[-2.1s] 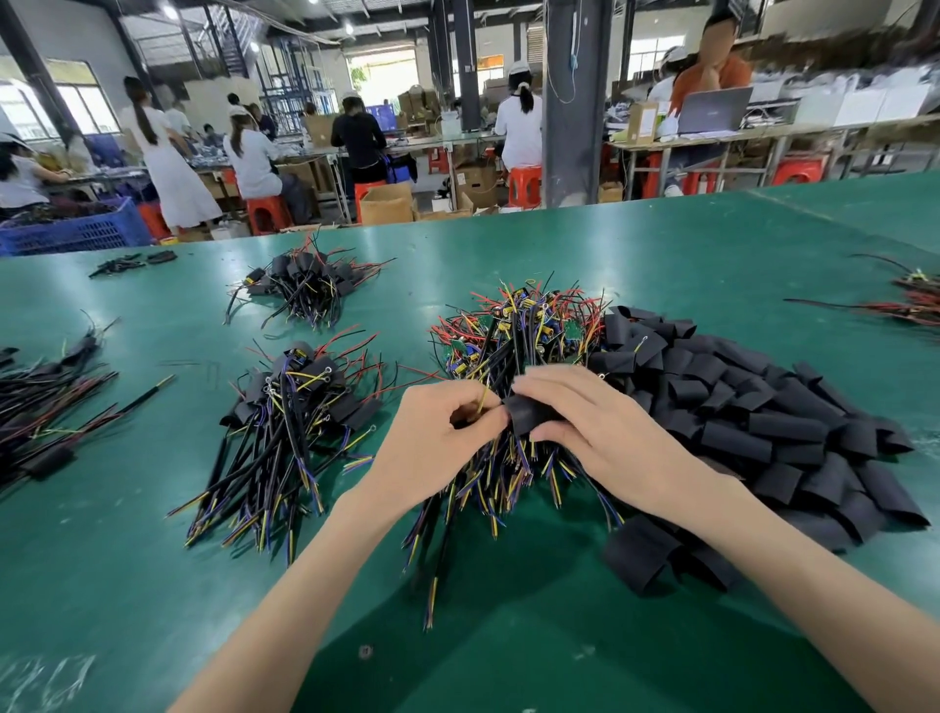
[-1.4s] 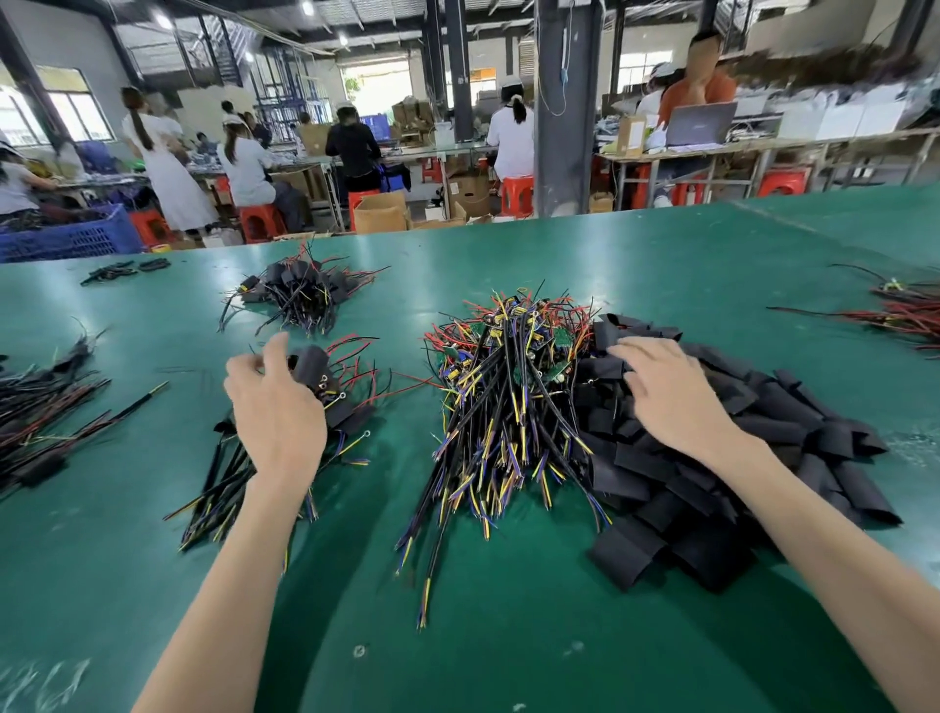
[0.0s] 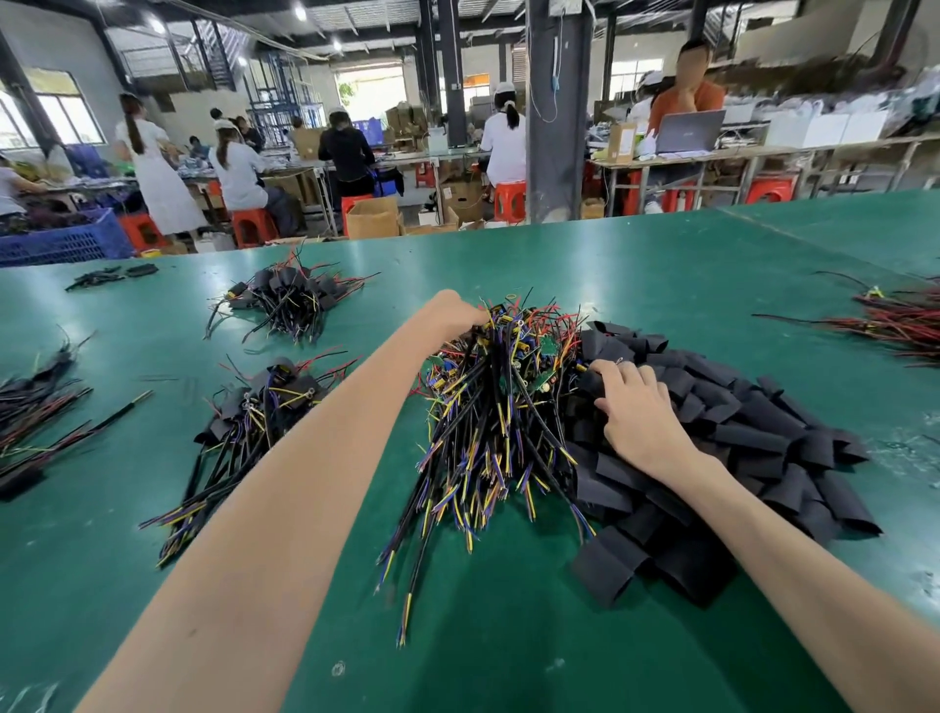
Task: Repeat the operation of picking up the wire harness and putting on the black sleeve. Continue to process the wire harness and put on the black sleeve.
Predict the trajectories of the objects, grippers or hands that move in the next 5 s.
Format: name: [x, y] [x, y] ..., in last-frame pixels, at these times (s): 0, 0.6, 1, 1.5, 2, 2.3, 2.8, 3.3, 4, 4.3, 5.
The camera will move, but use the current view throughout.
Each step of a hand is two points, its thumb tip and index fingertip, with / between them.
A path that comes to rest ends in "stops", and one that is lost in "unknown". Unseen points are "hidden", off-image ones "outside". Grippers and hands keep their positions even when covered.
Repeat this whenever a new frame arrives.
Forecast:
wire harness with small circuit board: [482, 326] [462, 273] [450, 263] [307, 218] [420, 359] [411, 365] [426, 382] [428, 386] [487, 407] [485, 411] [475, 421]
black sleeve: [593, 382] [596, 379] [604, 369] [613, 353] [583, 352] [574, 371] [581, 368] [581, 367] [521, 404] [518, 407] [503, 422]
left hand: [482, 318]/[469, 328] [429, 275]/[441, 292] [433, 259]/[428, 241] [315, 206]/[307, 222] [424, 359]/[412, 375] [413, 368]/[405, 382] [433, 387]/[420, 398] [433, 392]/[422, 400] [473, 404]/[475, 409] [470, 409]/[468, 415] [478, 419]/[474, 424]
right hand: [608, 405]/[598, 364] [607, 401]/[601, 362] [613, 392]/[616, 354] [620, 382]/[632, 340] [593, 388]/[589, 336] [588, 402]/[575, 360] [586, 391]/[576, 350] [590, 391]/[576, 350] [549, 427]/[516, 382] [538, 424]/[508, 385] [519, 436]/[496, 398]

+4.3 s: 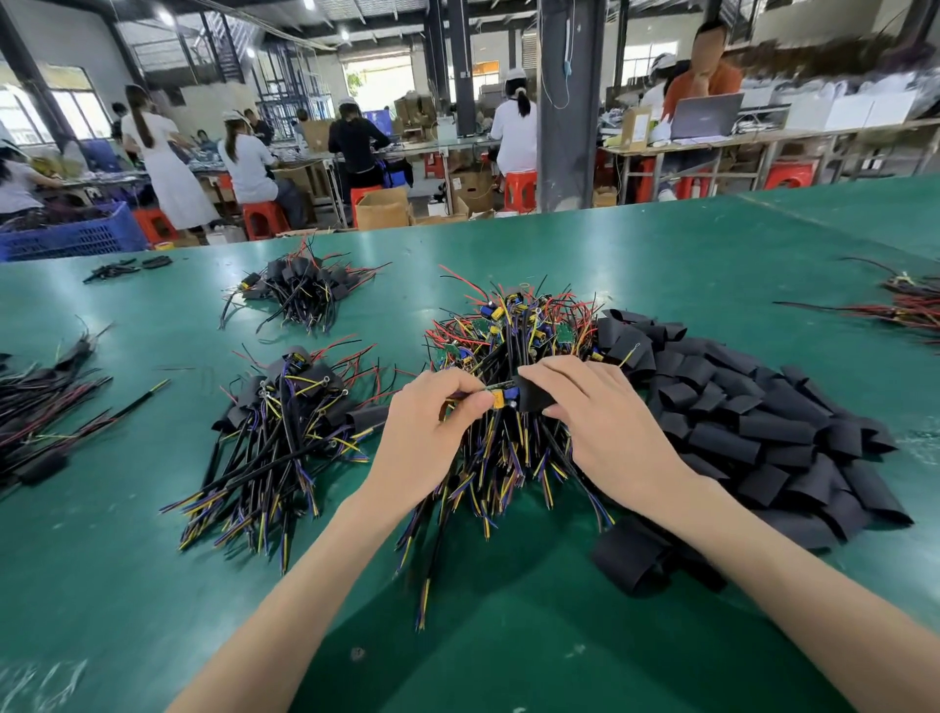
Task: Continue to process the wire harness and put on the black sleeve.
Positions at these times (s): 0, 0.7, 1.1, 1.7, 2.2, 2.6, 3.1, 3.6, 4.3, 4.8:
wire harness with small circuit board: [502, 397] [492, 407] [489, 408] [485, 409] [314, 313] [297, 379] hidden hidden hidden hidden
black sleeve: [535, 394] [520, 408] [515, 410] [512, 409] [336, 294] [318, 365] hidden hidden hidden hidden
wire harness with small circuit board: hidden hidden hidden hidden hidden hidden [538, 335] [548, 253] [436, 333] [410, 365]
black sleeve: hidden hidden hidden hidden hidden hidden [628, 393] [627, 396] [628, 372] [589, 376]
left hand: [487, 395]/[485, 401] [495, 405]/[491, 411] [487, 408]/[495, 404] [483, 402]/[492, 410] [297, 319]/[301, 309] [295, 380]/[289, 352] [572, 364]/[558, 356] [533, 236]/[546, 233] [447, 332]/[447, 336] [432, 358]/[441, 361]
right hand: [555, 410]/[526, 371] [537, 422]/[513, 384] [535, 420]/[512, 383] [534, 419]/[512, 383] [656, 389]/[623, 392] [622, 443]/[610, 407] [620, 417]/[612, 392] [606, 407]/[610, 399] [604, 391]/[614, 356] [572, 399]/[574, 357]

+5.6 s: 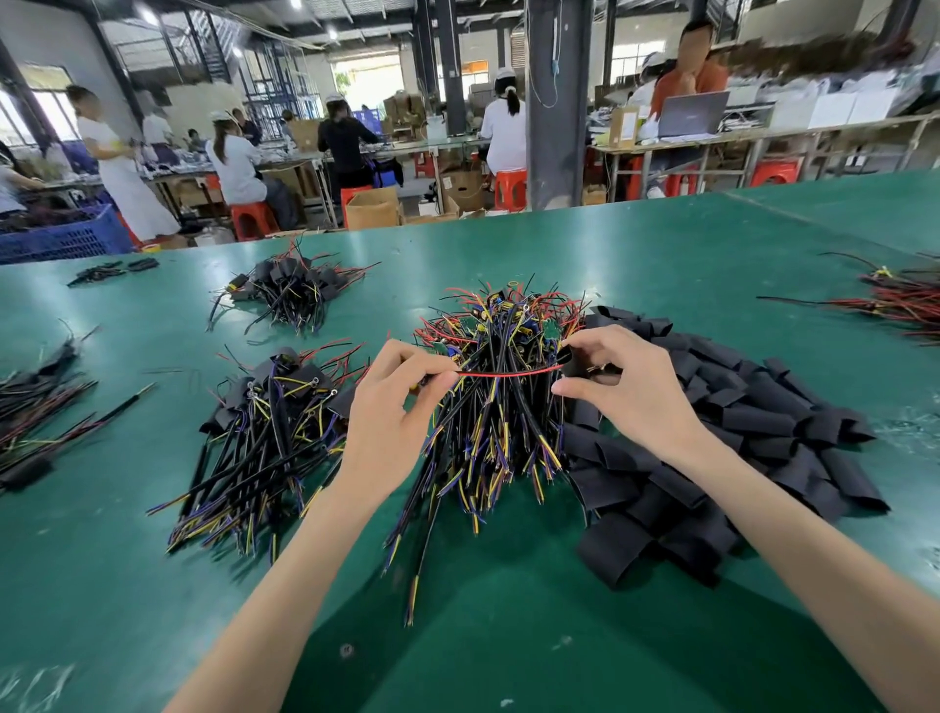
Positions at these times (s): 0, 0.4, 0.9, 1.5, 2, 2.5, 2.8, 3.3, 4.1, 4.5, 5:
wire harness with small circuit board: [426, 378] [441, 384] [485, 396] [498, 406] [498, 410] [499, 408] [501, 409] [500, 410] [497, 409] [498, 411] [501, 402]
black sleeve: [574, 362] [566, 370] [530, 396] [532, 405] [531, 411] [531, 411] [530, 410] [530, 409] [527, 410] [528, 411] [530, 403]
left hand: [445, 372]/[454, 369] [458, 383]/[467, 374] [486, 407]/[477, 384] [490, 416]/[496, 382] [493, 420]/[493, 388] [497, 419]/[498, 387] [502, 413]/[503, 393] [499, 415]/[497, 394] [481, 408]/[481, 419] [487, 408]/[483, 423] [487, 398]/[483, 412]
right hand: [550, 385]/[559, 345] [551, 392]/[548, 354] [525, 413]/[517, 371] [520, 423]/[515, 383] [516, 431]/[511, 392] [512, 431]/[512, 392] [517, 432]/[515, 396] [515, 431]/[512, 388] [520, 429]/[509, 380] [519, 432]/[513, 387] [515, 421]/[511, 382]

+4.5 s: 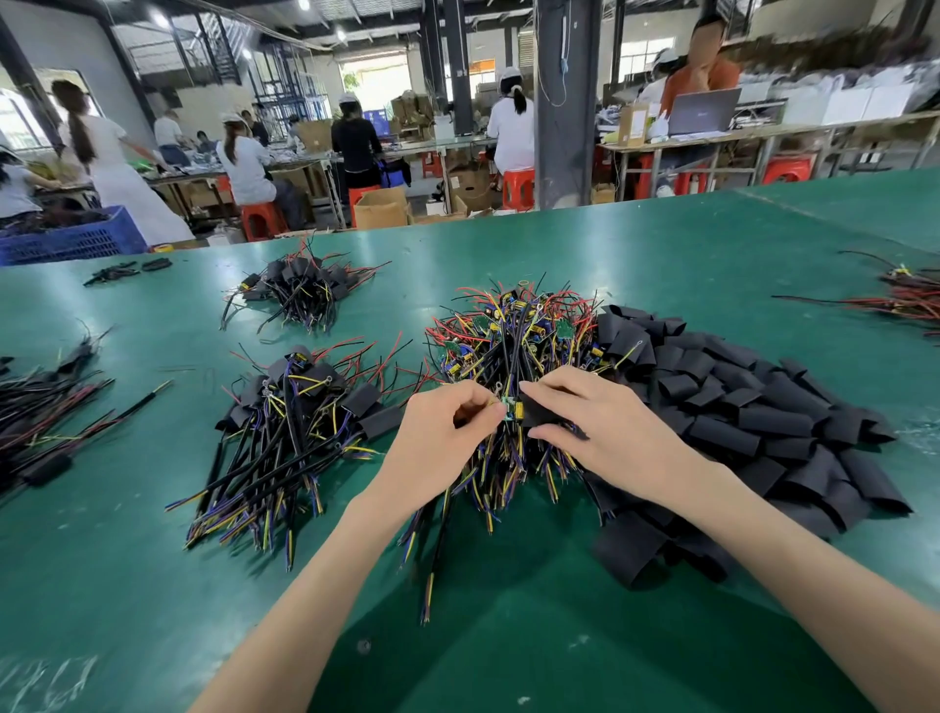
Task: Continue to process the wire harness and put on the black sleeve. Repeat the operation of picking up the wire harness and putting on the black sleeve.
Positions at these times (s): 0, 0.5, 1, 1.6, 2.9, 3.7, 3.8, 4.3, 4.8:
wire harness with small circuit board: [513, 410] [515, 401] [511, 404] [515, 407] [351, 337] [304, 387] [304, 387] hidden hidden
black sleeve: [542, 410] [545, 402] [539, 410] [538, 415] [380, 318] [321, 369] [322, 369] hidden hidden
left hand: [502, 407]/[497, 422] [501, 397]/[497, 411] [506, 404]/[499, 418] [513, 408]/[507, 413] [355, 331]/[361, 335] [311, 401]/[333, 384] [313, 405]/[331, 383] [547, 343]/[566, 327] [573, 331]/[570, 316]
right hand: [533, 431]/[527, 386] [529, 420]/[525, 381] [522, 430]/[515, 388] [526, 430]/[519, 389] [654, 326]/[647, 316] [624, 404]/[617, 375] [624, 403]/[619, 371] [618, 373]/[640, 356] [609, 367]/[629, 352]

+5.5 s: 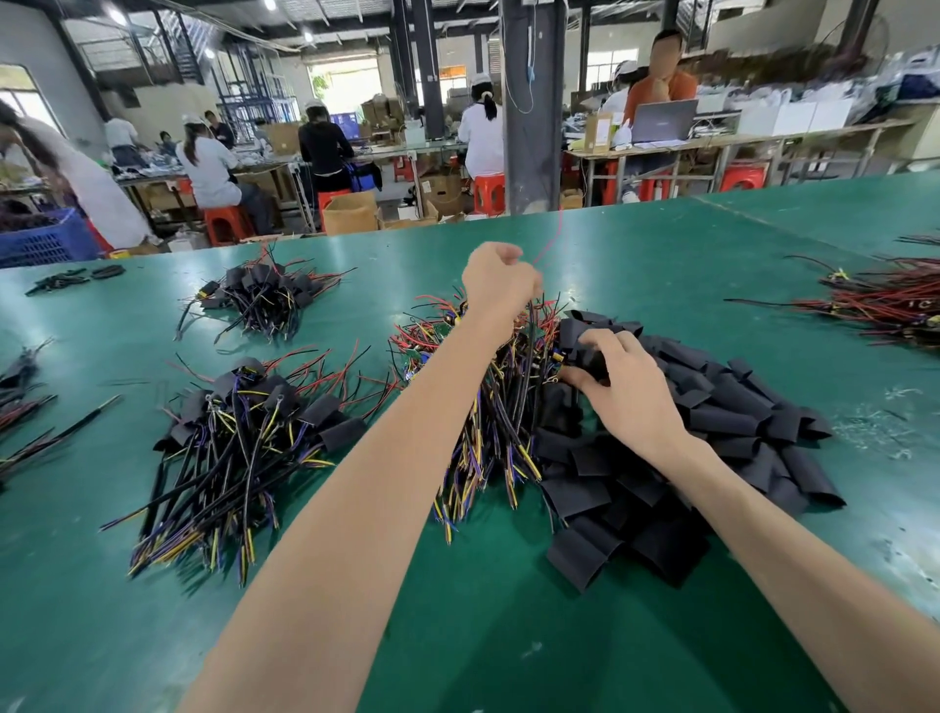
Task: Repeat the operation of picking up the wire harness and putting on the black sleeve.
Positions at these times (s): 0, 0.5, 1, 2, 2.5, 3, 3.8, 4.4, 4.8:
wire harness with small circuit board: [532, 287] [432, 149] [388, 375] [403, 392] [405, 394] [404, 393] [435, 403] [463, 410] [469, 411]
black sleeve: [590, 362] [606, 351] [569, 349] [540, 368] [530, 365] [536, 366] [526, 383] [489, 407] [505, 407]
left hand: [531, 290]/[522, 263] [431, 112]/[454, 135] [413, 362]/[424, 355] [425, 380]/[435, 374] [422, 380]/[431, 372] [417, 378]/[425, 368] [442, 394]/[452, 387] [452, 443]/[478, 365] [469, 415]/[470, 401]
right hand: [562, 367]/[581, 344] [591, 331]/[589, 347] [550, 363]/[547, 343] [528, 389]/[523, 353] [512, 383]/[519, 350] [511, 383]/[521, 354] [516, 397]/[515, 362] [489, 421]/[495, 401] [489, 425]/[491, 388]

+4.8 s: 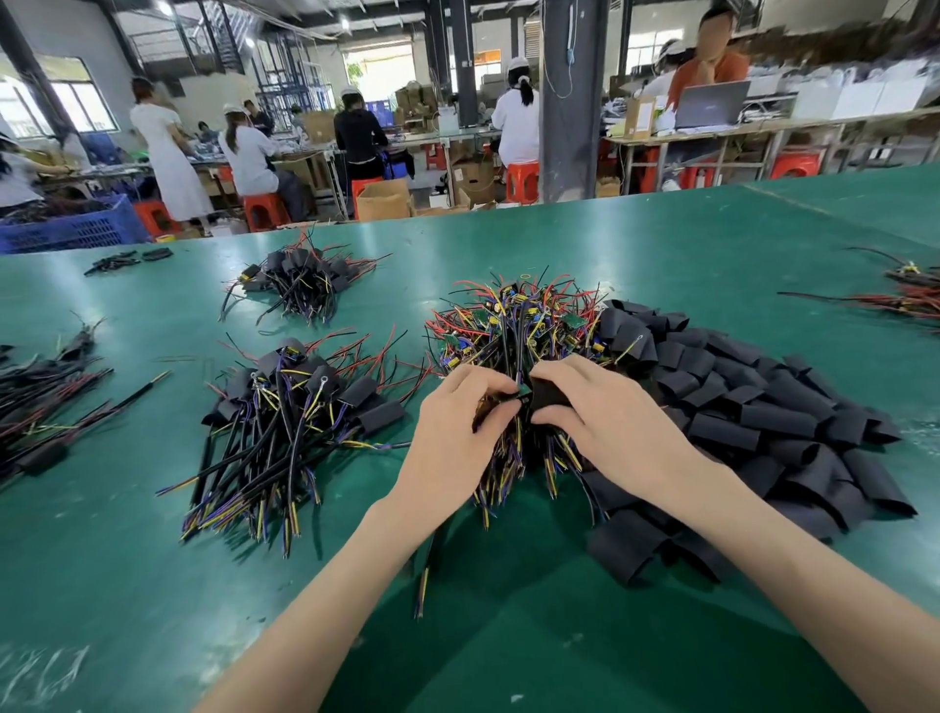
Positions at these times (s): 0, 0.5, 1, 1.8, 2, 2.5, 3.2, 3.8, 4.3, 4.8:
wire harness with small circuit board: [511, 397] [514, 401] [511, 404] [529, 405] [518, 404] [521, 387] [519, 397] [519, 405] [493, 351] [287, 373]
black sleeve: [548, 394] [552, 401] [548, 405] [562, 408] [555, 404] [546, 389] [542, 395] [534, 406] [501, 350] [308, 358]
left hand: [510, 401]/[512, 386] [513, 417]/[512, 360] [515, 414]/[512, 349] [520, 411]/[523, 350] [521, 410]/[515, 343] [522, 410]/[510, 338] [516, 408]/[506, 362] [541, 419]/[522, 378] [462, 359]/[471, 351] [289, 397]/[281, 367]
right hand: [531, 412]/[533, 374] [535, 420]/[524, 380] [535, 424]/[524, 386] [546, 426]/[523, 420] [536, 421]/[518, 384] [535, 401]/[525, 363] [530, 416]/[528, 364] [536, 420]/[514, 377] [567, 373]/[534, 343] [604, 362]/[576, 363]

